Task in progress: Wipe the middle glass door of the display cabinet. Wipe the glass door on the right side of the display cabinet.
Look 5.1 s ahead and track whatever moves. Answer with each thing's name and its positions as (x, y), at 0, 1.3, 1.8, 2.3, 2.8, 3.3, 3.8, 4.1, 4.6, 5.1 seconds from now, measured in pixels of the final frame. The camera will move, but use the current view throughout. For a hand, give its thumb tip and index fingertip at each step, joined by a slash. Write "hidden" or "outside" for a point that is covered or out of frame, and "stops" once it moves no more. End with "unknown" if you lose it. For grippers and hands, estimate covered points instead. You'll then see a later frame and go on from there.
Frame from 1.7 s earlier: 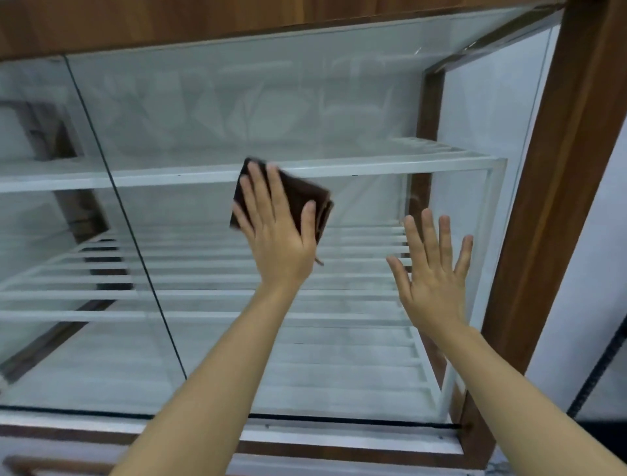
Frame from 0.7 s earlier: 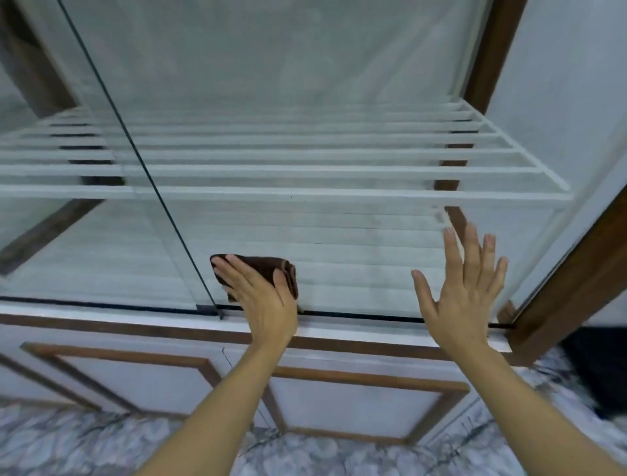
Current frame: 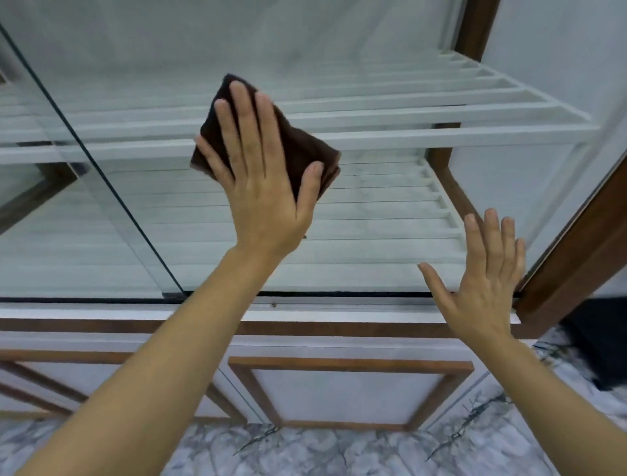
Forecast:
brown cloth: (265, 145) (413, 242) outside (502, 194) (587, 220) outside outside outside outside outside
left hand: (310, 152)/(248, 102) (436, 263)/(458, 220) outside (544, 216)/(554, 161) (597, 184)/(574, 176) unknown
right hand: (427, 259)/(478, 215) (478, 296)/(507, 247) outside outside outside outside outside outside outside outside

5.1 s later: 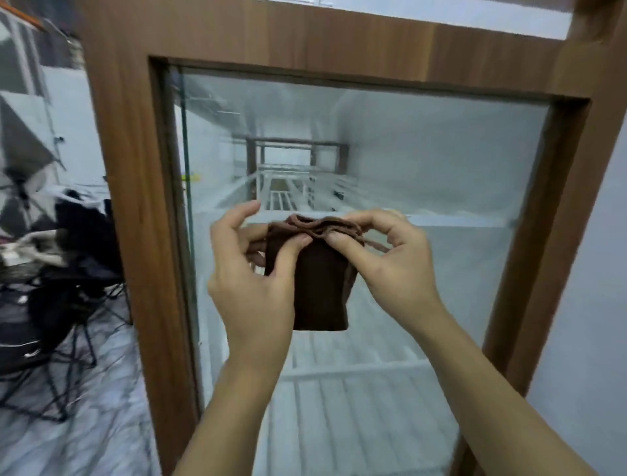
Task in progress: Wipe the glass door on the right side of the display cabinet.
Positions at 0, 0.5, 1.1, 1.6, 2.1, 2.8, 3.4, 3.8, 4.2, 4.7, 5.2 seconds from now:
brown cloth: (313, 272) (272, 231) (283, 248) (320, 251) (384, 250) (456, 163) (464, 306) (434, 195) (397, 270) (355, 290) (306, 343)
left hand: (300, 234)/(261, 204) (259, 217)/(249, 193) (315, 267)/(314, 224) (347, 273)/(353, 232) (403, 274)/(419, 241) (481, 197)/(490, 155) (470, 337)/(504, 313) (449, 226)/(466, 184) (415, 293)/(426, 257) (380, 299)/(369, 263) (331, 346)/(320, 312)
right hand: (328, 232)/(334, 224) (294, 200)/(326, 167) (483, 238)/(507, 204) (481, 248)/(507, 213) (502, 249)/(542, 210) (513, 254)/(550, 216) (514, 260)/(540, 219) (501, 289)/(514, 253) (477, 306)/(498, 268) (459, 312)/(482, 275) (454, 345)/(474, 312)

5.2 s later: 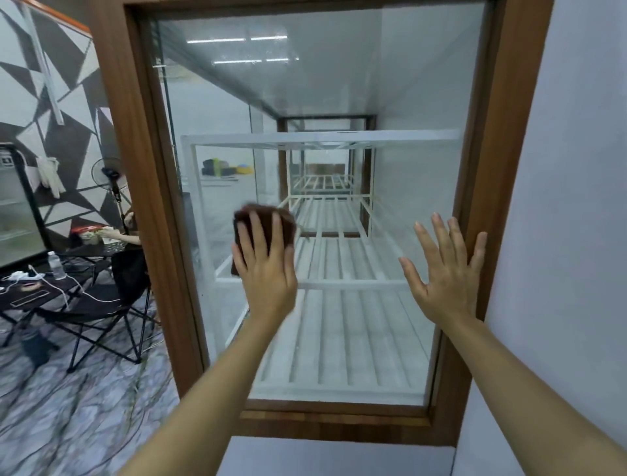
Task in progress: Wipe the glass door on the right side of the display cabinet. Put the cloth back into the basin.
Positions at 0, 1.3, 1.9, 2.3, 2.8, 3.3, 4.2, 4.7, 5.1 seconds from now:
brown cloth: (264, 238) (266, 266) (311, 272) (348, 296) (379, 315) (385, 385) (408, 366) (452, 326) (557, 455)
left hand: (288, 245)/(274, 213) (285, 280)/(282, 252) (323, 291)/(333, 266) (355, 313)/(373, 293) (386, 331)/(402, 307) (394, 417)/(407, 388) (400, 357)/(407, 338) (448, 303)/(461, 280) (575, 418)/(601, 396)
right hand: (407, 254)/(423, 219) (404, 345)/(417, 314) (409, 352)/(436, 313) (409, 351)/(435, 313) (423, 351)/(436, 315) (436, 351)/(444, 318) (425, 353)/(428, 346) (470, 304)/(476, 294) (601, 437)/(622, 424)

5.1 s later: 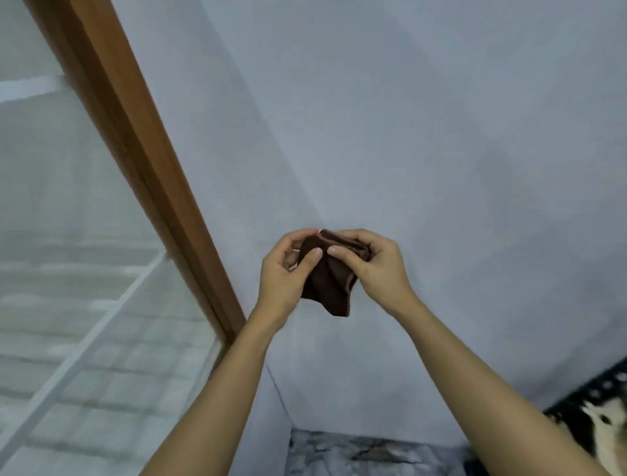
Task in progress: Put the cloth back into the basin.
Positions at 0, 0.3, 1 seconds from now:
brown cloth: (329, 271) (485, 332) outside
left hand: (319, 251)/(316, 233) (482, 308)/(483, 290) outside
right hand: (333, 247)/(330, 236) (497, 309)/(498, 296) outside

